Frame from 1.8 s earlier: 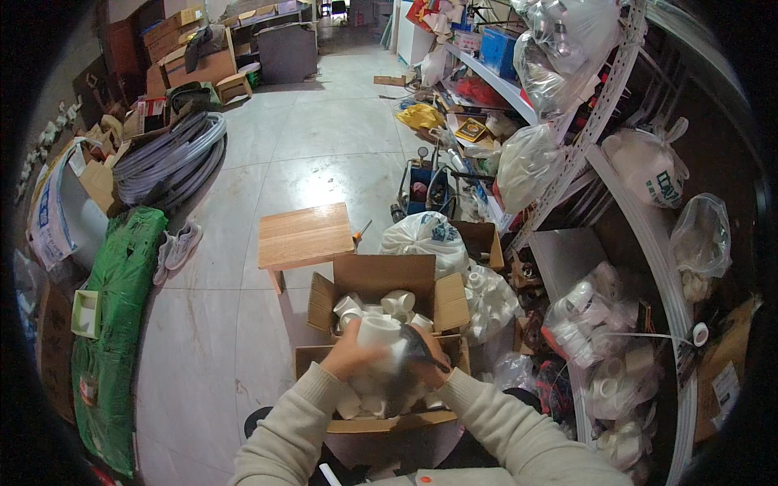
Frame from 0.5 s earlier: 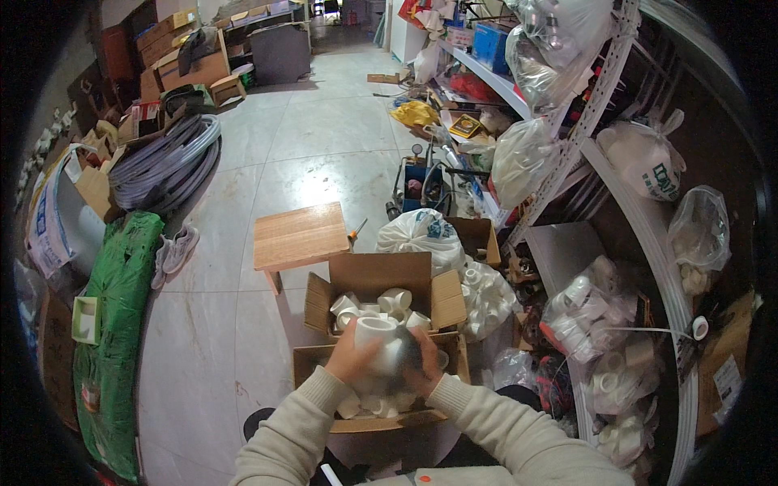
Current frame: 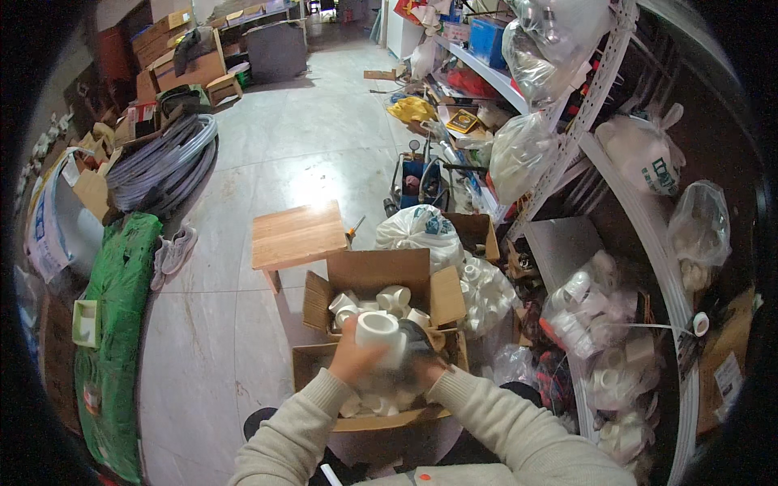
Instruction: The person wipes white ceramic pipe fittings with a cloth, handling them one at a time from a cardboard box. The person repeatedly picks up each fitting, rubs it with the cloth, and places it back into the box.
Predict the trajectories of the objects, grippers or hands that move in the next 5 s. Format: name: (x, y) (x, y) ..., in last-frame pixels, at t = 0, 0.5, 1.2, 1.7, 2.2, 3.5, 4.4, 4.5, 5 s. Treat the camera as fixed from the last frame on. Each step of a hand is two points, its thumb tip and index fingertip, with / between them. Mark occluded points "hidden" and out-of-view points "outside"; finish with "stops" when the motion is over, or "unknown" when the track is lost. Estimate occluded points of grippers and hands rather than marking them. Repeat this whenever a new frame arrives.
gray and olive cloth: (411, 352) (410, 367) (454, 321) (453, 318) (447, 331) (430, 320) (416, 343) (418, 339) (403, 340)
white elbow pipe fitting: (379, 337) (341, 304) (372, 292) stops
white elbow pipe fitting: hidden hidden (359, 369) (334, 373) (333, 367) (407, 385) (399, 360) (401, 370) (370, 374)
left hand: (385, 345)/(369, 317) (356, 315)/(328, 291) (344, 311)/(336, 313) (337, 392)/(329, 386) (335, 371)/(332, 377) (380, 365)/(383, 352) (396, 362)/(401, 348) (390, 361)/(396, 350) (379, 362)/(401, 355)
right hand: (396, 341)/(391, 338) (403, 332)/(395, 344) (444, 332)/(440, 320) (441, 339)/(444, 321) (440, 344)/(441, 320) (407, 340)/(402, 326) (413, 336)/(403, 335) (423, 324)/(406, 326) (387, 376)/(402, 322)

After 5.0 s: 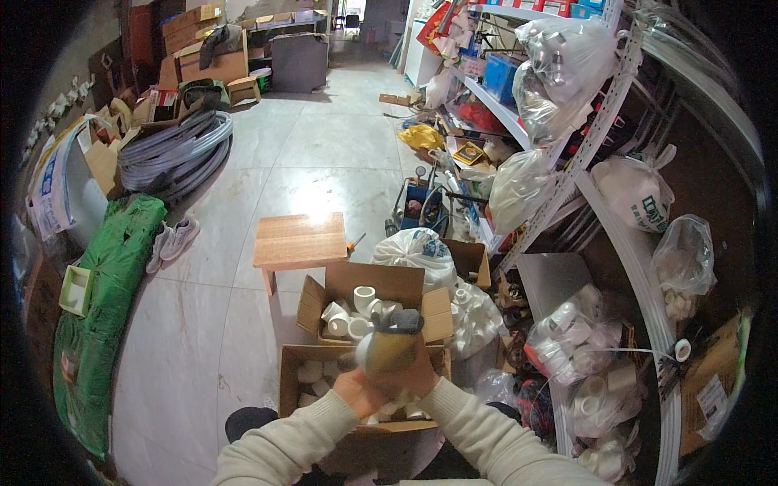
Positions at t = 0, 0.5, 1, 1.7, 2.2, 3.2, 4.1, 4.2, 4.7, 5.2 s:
gray and olive cloth: (394, 344) (385, 342) (384, 344) (397, 353) (393, 345) (395, 359) (405, 370) (399, 383) (387, 374) (375, 390)
white elbow pipe fitting: (370, 352) (367, 351) (363, 364) (374, 356) (368, 361) (369, 355) (394, 356) (393, 355) (388, 319) (403, 337)
left hand: (369, 364)/(390, 359) (363, 339)/(374, 333) (374, 352)/(387, 344) (364, 343)/(374, 343) (359, 337)/(377, 344) (375, 358)/(367, 343) (382, 360)/(377, 351) (384, 370)/(376, 347) (358, 341)/(343, 313) (371, 359)/(353, 329)
right hand: (375, 377)/(395, 327) (374, 359)/(393, 325) (388, 356)/(388, 334) (389, 349)/(382, 337) (406, 339)/(394, 327) (387, 359)/(383, 349) (396, 359)/(392, 349) (392, 359)/(385, 354) (393, 354)/(379, 354) (370, 359)/(366, 347)

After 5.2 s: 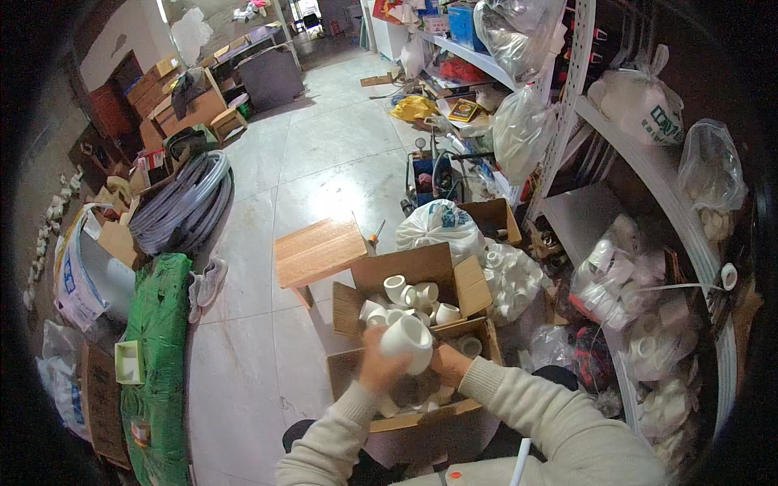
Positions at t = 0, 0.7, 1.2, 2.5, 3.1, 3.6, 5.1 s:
gray and olive cloth: (419, 382) (411, 359) (430, 336) (415, 358) (416, 356) (435, 329) (437, 325)
white elbow pipe fitting: (406, 344) (399, 357) (400, 346) (384, 332) (387, 333) (409, 349) (412, 337)
left hand: (407, 353)/(384, 327) (405, 343)/(414, 341) (409, 352)/(385, 324) (390, 333)/(369, 317) (383, 327)/(374, 319) (409, 357)/(400, 328) (391, 331)/(425, 339)
right hand: (407, 353)/(403, 340) (419, 360)/(416, 354) (417, 349)/(412, 341) (405, 365)/(405, 340) (408, 360)/(405, 342) (426, 325)/(423, 315) (444, 300)/(425, 306)

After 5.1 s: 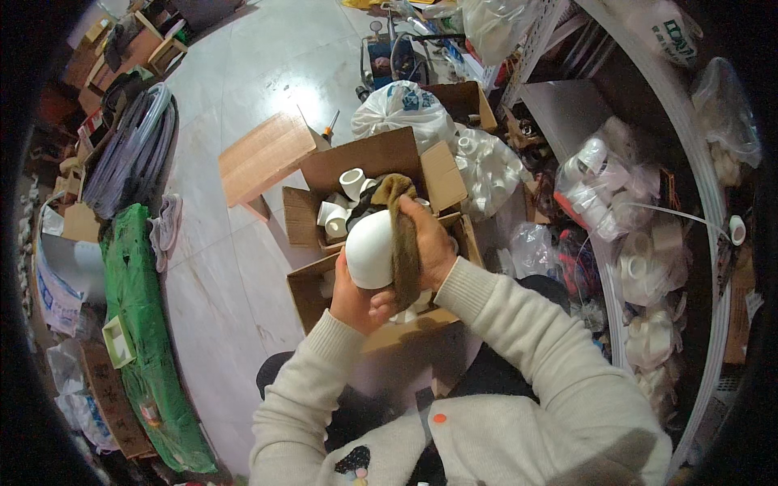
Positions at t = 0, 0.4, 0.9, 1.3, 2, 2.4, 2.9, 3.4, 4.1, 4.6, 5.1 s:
gray and olive cloth: (400, 231) (435, 201) (453, 210) (459, 200) (451, 194) (375, 232) (357, 246) (385, 225) (390, 225) (398, 236) (391, 234)
white elbow pipe fitting: (371, 249) (328, 222) (336, 199) (330, 194) stops
white elbow pipe fitting: hidden (403, 306) (403, 306) (403, 308) (400, 261) (383, 340) (360, 345) (340, 349) (312, 304) (294, 315) (335, 294)
left hand: (345, 244)/(388, 250) (311, 213)/(325, 217) (329, 209)/(320, 208) (393, 306)/(380, 313) (366, 261)/(364, 245) (388, 290)/(396, 275) (380, 279)/(377, 261) (394, 297)/(394, 286) (387, 273)/(381, 251) (376, 270)/(369, 246) (360, 254)/(359, 249)
right hand: (406, 198)/(384, 207) (476, 163)/(443, 166) (501, 160)/(471, 164) (501, 158)/(472, 162) (469, 193)/(441, 184) (397, 221)/(378, 232) (376, 267)/(366, 245) (398, 227)/(376, 239) (384, 243)/(396, 210) (401, 227)/(388, 213) (390, 228)/(381, 206)

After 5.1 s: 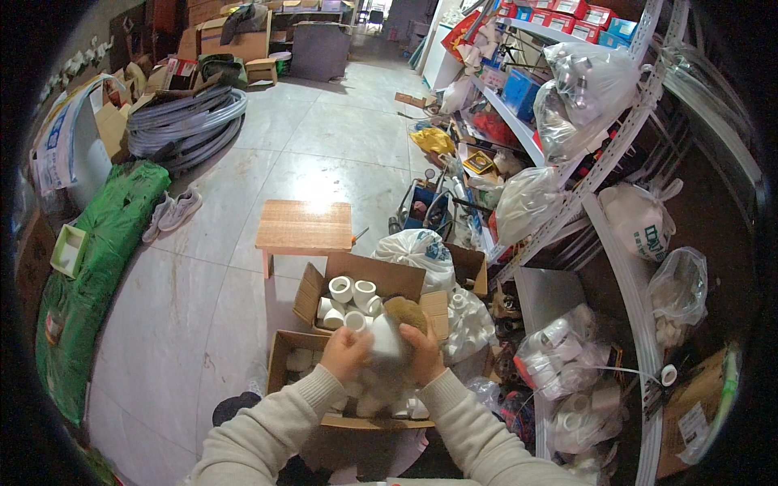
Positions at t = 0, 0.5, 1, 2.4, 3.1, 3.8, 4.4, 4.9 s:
gray and olive cloth: (402, 334) (380, 332) (402, 336) (410, 339) (427, 318) (399, 335) (403, 353) (384, 381)
white elbow pipe fitting: (387, 343) (369, 354) (375, 346) (389, 356) (375, 343) (371, 351) (378, 353) (372, 331)
left hand: (368, 340)/(366, 337) (378, 349)/(375, 330) (366, 328)/(391, 335) (367, 341)/(383, 337) (375, 349)/(375, 340) (380, 348)/(387, 350) (376, 361)/(374, 371) (371, 337)/(371, 335)
right hand: (407, 329)/(402, 313) (377, 355)/(400, 314) (409, 333)/(408, 311) (422, 316)/(401, 323) (418, 334)/(405, 321) (397, 342)/(387, 332) (415, 329)/(393, 327) (390, 360)/(374, 361)

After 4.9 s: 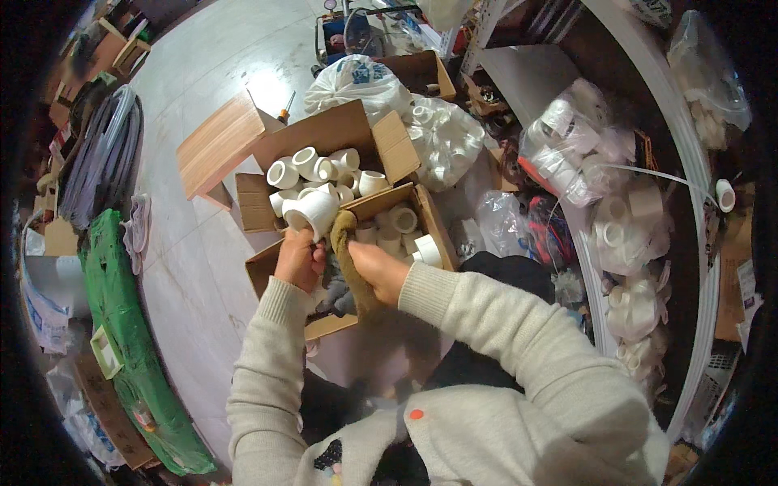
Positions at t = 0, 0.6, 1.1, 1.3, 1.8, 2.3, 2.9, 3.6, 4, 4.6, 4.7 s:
gray and olive cloth: (348, 270) (446, 171) (445, 173) (441, 176) (417, 167) (330, 211) (325, 224) (359, 234) (329, 263) (357, 225) (356, 223)
white elbow pipe fitting: (312, 213) (355, 181) (353, 179) (353, 179) (353, 179) (353, 179) (353, 179) (353, 179) (353, 179) hidden hidden
white round reducer fitting: (425, 252) (425, 252) (423, 257) (422, 257) (354, 228) (308, 240) (303, 257) (281, 267) (302, 270) (277, 256) (276, 254)
left hand: (312, 223)/(314, 219) (349, 195)/(333, 188) (415, 268)/(408, 260) (416, 267)/(407, 259) (350, 247)/(333, 231) (282, 243)/(280, 222) (275, 230)/(299, 223) (249, 230)/(282, 217) (300, 238)/(309, 242) (244, 239)/(281, 213) (240, 245)/(278, 215)
right hand: (341, 240)/(323, 253) (467, 127)/(440, 136) (476, 131)/(448, 131) (470, 134)/(444, 135) (432, 148)/(415, 147) (343, 205)/(330, 194) (322, 234)/(314, 207) (335, 247)/(325, 228) (330, 284)/(314, 246) (337, 254)/(337, 234) (331, 265)/(328, 251)

